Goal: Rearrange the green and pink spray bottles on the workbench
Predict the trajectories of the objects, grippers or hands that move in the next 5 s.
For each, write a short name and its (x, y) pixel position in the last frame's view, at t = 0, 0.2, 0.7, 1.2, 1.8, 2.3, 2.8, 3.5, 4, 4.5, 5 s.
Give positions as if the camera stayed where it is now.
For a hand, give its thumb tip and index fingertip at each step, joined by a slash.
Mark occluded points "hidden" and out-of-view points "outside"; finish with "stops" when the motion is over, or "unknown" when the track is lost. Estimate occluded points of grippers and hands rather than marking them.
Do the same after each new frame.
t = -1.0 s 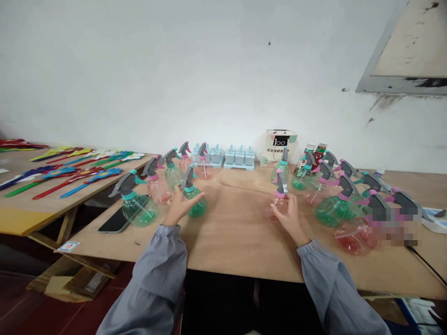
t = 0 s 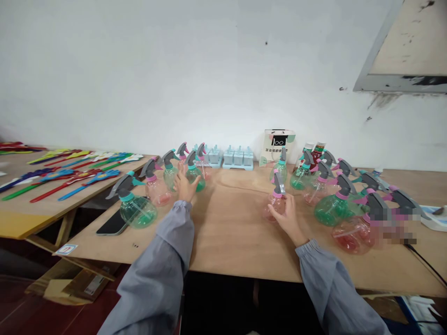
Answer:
pink spray bottle: (275, 205) (268, 206) (240, 212) (234, 218) (242, 227) (238, 234) (239, 235) (244, 230) (212, 212) (180, 200) (180, 189)
green spray bottle with teal collar: (279, 168) (279, 168) (279, 168) (278, 171) (276, 202) (273, 206) stops
left hand: (200, 175)/(187, 167) (226, 186)/(217, 175) (253, 198)/(247, 185) (236, 193)/(237, 182) (239, 197)/(242, 190) (247, 196)/(246, 199) (248, 194)/(250, 202) (248, 191)/(251, 198) (224, 186)/(222, 186) (187, 181)/(181, 178) (189, 174)/(174, 169)
right hand: (270, 204)/(278, 195) (261, 208)/(269, 197) (274, 184)/(275, 181) (271, 169)/(283, 166) (272, 206)/(281, 194) (271, 210)/(278, 196) stops

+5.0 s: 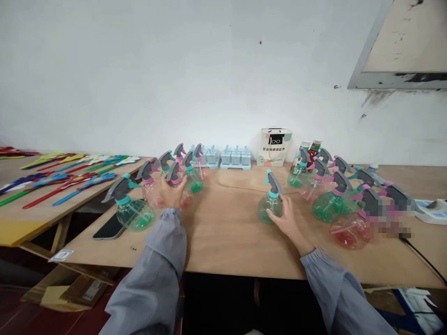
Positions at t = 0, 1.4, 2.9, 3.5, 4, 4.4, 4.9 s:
green spray bottle with teal collar: (271, 205) (245, 213) (245, 221) (244, 220) (225, 213) (166, 213) (166, 210)
pink spray bottle: (353, 227) (356, 229) (269, 202) stops
left hand: (186, 175)/(171, 171) (251, 196)/(253, 185) (238, 196)/(244, 191) (237, 195)/(241, 190) (223, 189)/(223, 189) (170, 186)/(164, 186) (168, 191)/(163, 191)
right hand: (268, 209)/(275, 194) (357, 226)/(381, 222) (270, 202)/(275, 192) stops

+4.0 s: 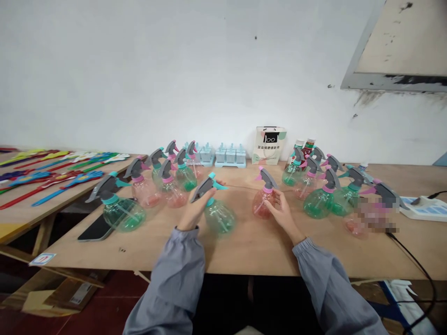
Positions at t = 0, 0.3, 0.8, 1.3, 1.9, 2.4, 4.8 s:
green spray bottle with teal collar: (218, 212) (156, 212) stops
pink spray bottle: (264, 200) (264, 200) (265, 200) (263, 202) (254, 205) (240, 211) (227, 204)
green spray bottle with pink collar: (321, 200) (321, 200) (321, 200) (321, 200) (321, 200) (303, 200) (272, 197)
left hand: (217, 188)/(217, 187) (161, 185)/(155, 185) (159, 189)/(154, 189) unknown
right hand: (264, 201)/(270, 190) (265, 201)/(271, 190) (265, 201)/(271, 191) (262, 203)/(269, 192) (289, 197)/(299, 188) (298, 195)/(307, 187) (271, 195)/(276, 185)

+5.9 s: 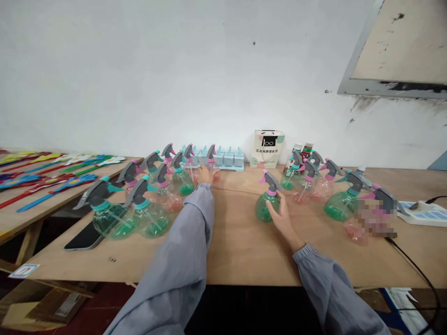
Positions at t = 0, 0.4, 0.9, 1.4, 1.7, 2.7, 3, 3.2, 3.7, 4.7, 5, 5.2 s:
green spray bottle with pink collar: (267, 205) (265, 206) (240, 212) (234, 217) (234, 223) (233, 227) (233, 228) (232, 227) (221, 209) (206, 185) stops
pink spray bottle: (304, 188) (304, 188) (304, 188) (289, 194) (285, 196) (267, 205) (267, 206) (267, 205) (268, 206) (272, 206) stops
left hand: (217, 170)/(207, 168) (225, 169)/(217, 164) (250, 193)/(244, 181) (230, 191)/(233, 184) (229, 197)/(235, 190) (227, 199)/(231, 194) (228, 199)/(233, 193) (226, 199)/(229, 196) unknown

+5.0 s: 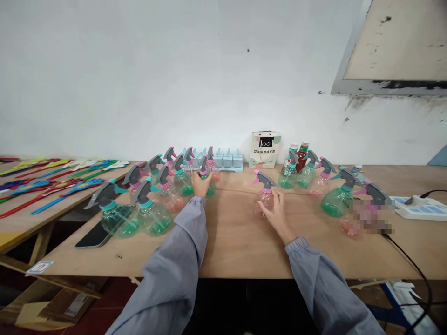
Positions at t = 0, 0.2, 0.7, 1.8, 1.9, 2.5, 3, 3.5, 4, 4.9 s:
pink spray bottle: (264, 202) (264, 202) (255, 201) (229, 219) (228, 221) (232, 222) (233, 218) (213, 209) (194, 201) (196, 197)
green spray bottle with teal collar: (288, 175) (288, 175) (288, 175) (286, 177) (279, 182) (268, 199) (266, 200) stops
left hand: (211, 173)/(203, 172) (211, 172)/(198, 169) (269, 194)/(257, 177) (230, 196)/(236, 186) (228, 197)/(234, 190) stops
right hand: (260, 201)/(268, 189) (260, 201)/(268, 190) (247, 210)/(258, 195) (280, 175)/(293, 172) (274, 182)/(287, 176) (263, 201)/(274, 188) (261, 203)/(271, 190) stops

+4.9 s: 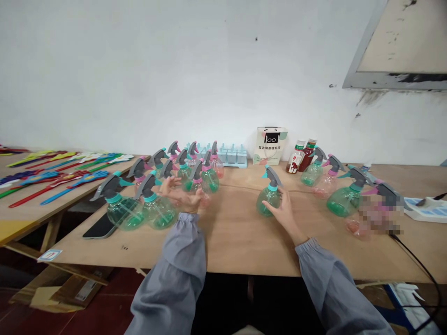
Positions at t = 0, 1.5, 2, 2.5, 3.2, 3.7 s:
green spray bottle with teal collar: (269, 198) (234, 215) (236, 215) (238, 219) stops
pink spray bottle: (368, 218) (336, 227) (266, 197) stops
left hand: (204, 178)/(172, 171) (236, 190)/(241, 181) (232, 191)/(236, 181) (232, 193)/(235, 188) stops
right hand: (263, 200)/(275, 188) (332, 208)/(340, 208) (260, 197)/(265, 186) stops

